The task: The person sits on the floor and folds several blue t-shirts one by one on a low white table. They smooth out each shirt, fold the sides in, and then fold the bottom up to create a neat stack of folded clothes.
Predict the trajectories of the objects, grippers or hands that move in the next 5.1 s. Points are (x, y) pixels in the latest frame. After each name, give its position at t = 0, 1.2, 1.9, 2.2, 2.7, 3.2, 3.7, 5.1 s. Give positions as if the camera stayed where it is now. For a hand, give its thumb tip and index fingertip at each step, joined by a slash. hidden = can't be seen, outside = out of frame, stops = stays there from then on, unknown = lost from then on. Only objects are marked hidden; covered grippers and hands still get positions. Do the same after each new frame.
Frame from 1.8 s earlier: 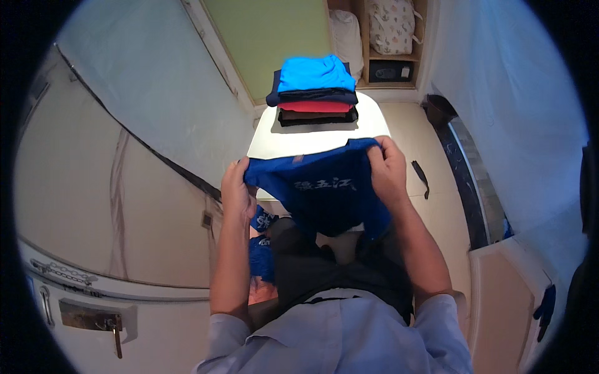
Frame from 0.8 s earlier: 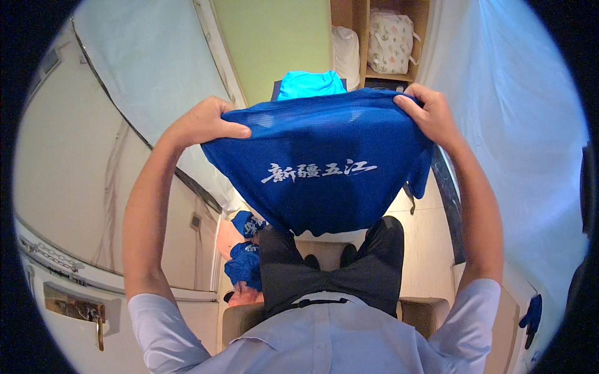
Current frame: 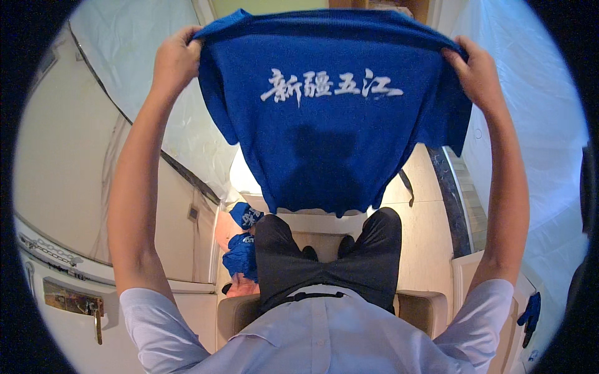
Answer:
blue t-shirt with white lettering: (328, 112) (337, 107) (330, 107) (330, 94) (323, 102) (317, 41) (317, 156) (321, 197)
left hand: (199, 38)/(204, 33) (157, 29)/(165, 20) (186, 40)/(174, 54) (169, 45)/(163, 47) (190, 28)/(173, 33) (167, 30)/(154, 35) (226, 192)/(223, 187) (258, 272)/(262, 267)
right hand: (443, 56)/(447, 53) (492, 42)/(489, 36) (482, 40)/(478, 38) (478, 41)/(476, 45) (461, 24)/(459, 20) (469, 11)/(464, 4) (431, 173)/(429, 169) (407, 261)/(406, 256)

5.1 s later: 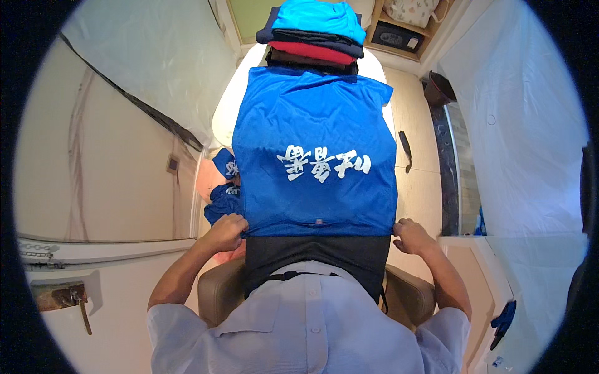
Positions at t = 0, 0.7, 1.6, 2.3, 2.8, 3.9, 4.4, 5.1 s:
left hand: (239, 234)/(243, 229) (288, 238)/(287, 219) (283, 249)/(291, 239) (285, 247)/(287, 238) (314, 242)/(317, 227) (274, 197)/(271, 191) (244, 191)/(249, 175) (211, 171)/(220, 163)
right hand: (399, 239)/(399, 234) (368, 230)/(369, 225) (376, 256)/(373, 248) (384, 206)/(386, 208) (396, 187)/(396, 181) (396, 209)/(398, 209) (400, 200)/(401, 176) (417, 180)/(418, 179)

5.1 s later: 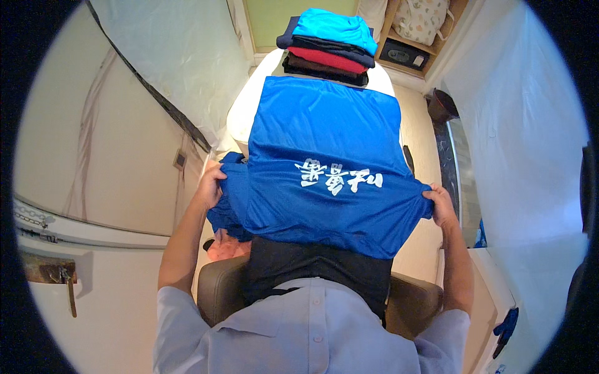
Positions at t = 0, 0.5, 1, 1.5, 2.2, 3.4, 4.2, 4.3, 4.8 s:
blue t-shirt with white lettering: (328, 165) (326, 165) (331, 171) (335, 173) (334, 176) (332, 172) (334, 170) (335, 172) (333, 167)
left hand: (224, 174)/(232, 166) (228, 195)/(231, 188) (218, 201)/(221, 200) (233, 180)/(231, 178) (275, 252)/(278, 233) (268, 257)/(279, 242) (264, 254)/(268, 247) (269, 258)/(271, 252) (394, 267)/(392, 259)
right hand: (424, 192)/(425, 191) (419, 222)/(417, 217) (425, 213)/(421, 210) (421, 206)/(421, 205) (388, 248)/(392, 237) (392, 260)/(387, 247) (393, 259)/(393, 252) (391, 259)/(394, 252) (414, 141)/(413, 148)

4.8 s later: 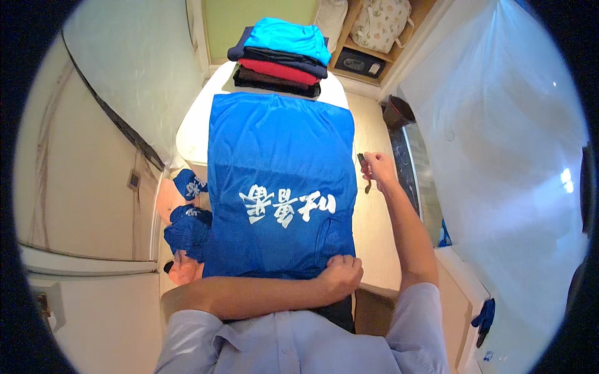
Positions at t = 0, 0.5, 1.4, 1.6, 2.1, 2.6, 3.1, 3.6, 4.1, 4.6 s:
blue t-shirt with white lettering: (281, 187) (280, 185) (282, 184) (282, 183) (246, 171) (235, 177) (237, 186) (241, 180) stops
left hand: (352, 283)/(349, 274) (349, 280)/(345, 276) (330, 279)/(334, 266) (323, 282)/(323, 270) (230, 263)/(229, 258) (223, 280)/(222, 277) (222, 274)/(223, 274) (214, 269)/(208, 259) (218, 261)/(211, 254) (199, 254)/(202, 245)
right hand: (366, 154)/(365, 161) (347, 125)/(352, 137) (369, 117)/(370, 122) (369, 112)/(369, 116) (308, 67)/(311, 71) (233, 88)/(237, 86) (228, 115)/(229, 112) (218, 178)/(217, 173) (277, 110)/(290, 93) (277, 114)/(281, 112)

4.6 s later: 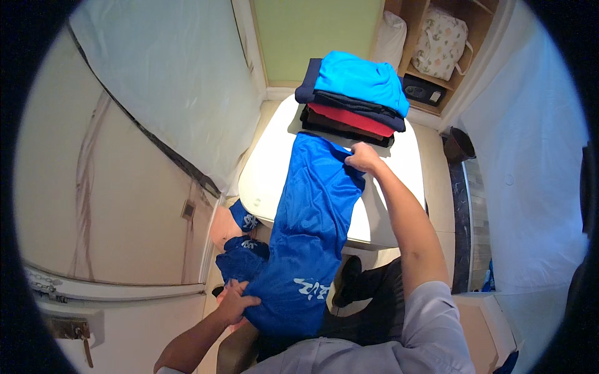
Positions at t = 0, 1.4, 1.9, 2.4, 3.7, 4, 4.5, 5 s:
blue t-shirt with white lettering: (307, 232) (329, 193) (325, 188) (330, 189) (333, 177) (336, 182) stops
left hand: (259, 301)/(263, 290) (292, 193)/(285, 171) (289, 192)/(276, 168) (288, 190)/(274, 166) stops
right hand: (349, 160)/(353, 156) (421, 201)/(425, 193) (403, 172)/(403, 169) (349, 199)/(354, 177) (420, 222)/(418, 225) (434, 222)/(431, 221) (444, 226)/(439, 227) (356, 198)/(366, 172)

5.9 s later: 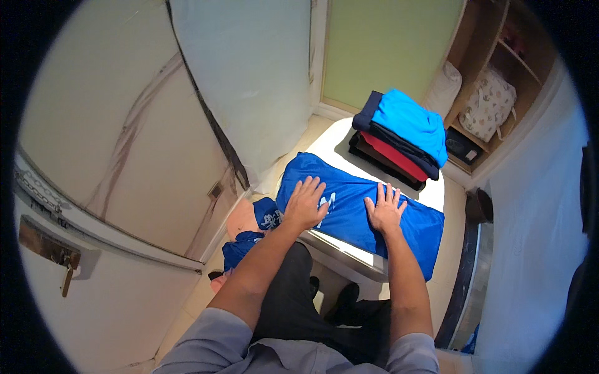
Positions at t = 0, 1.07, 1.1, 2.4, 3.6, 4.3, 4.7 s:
blue t-shirt with white lettering: (358, 208) (353, 205) (355, 205) (357, 204) (364, 212) (379, 214) (381, 214)
left hand: (328, 204)/(323, 182) (286, 183)/(271, 186) (284, 183)/(269, 187) (288, 172)/(287, 177) (335, 169)/(338, 161) (371, 213)/(373, 202) (377, 215)/(382, 207)
right hand: (367, 199)/(382, 184) (378, 231)/(394, 219) (378, 230)/(394, 218) (381, 234)/(393, 225) stops

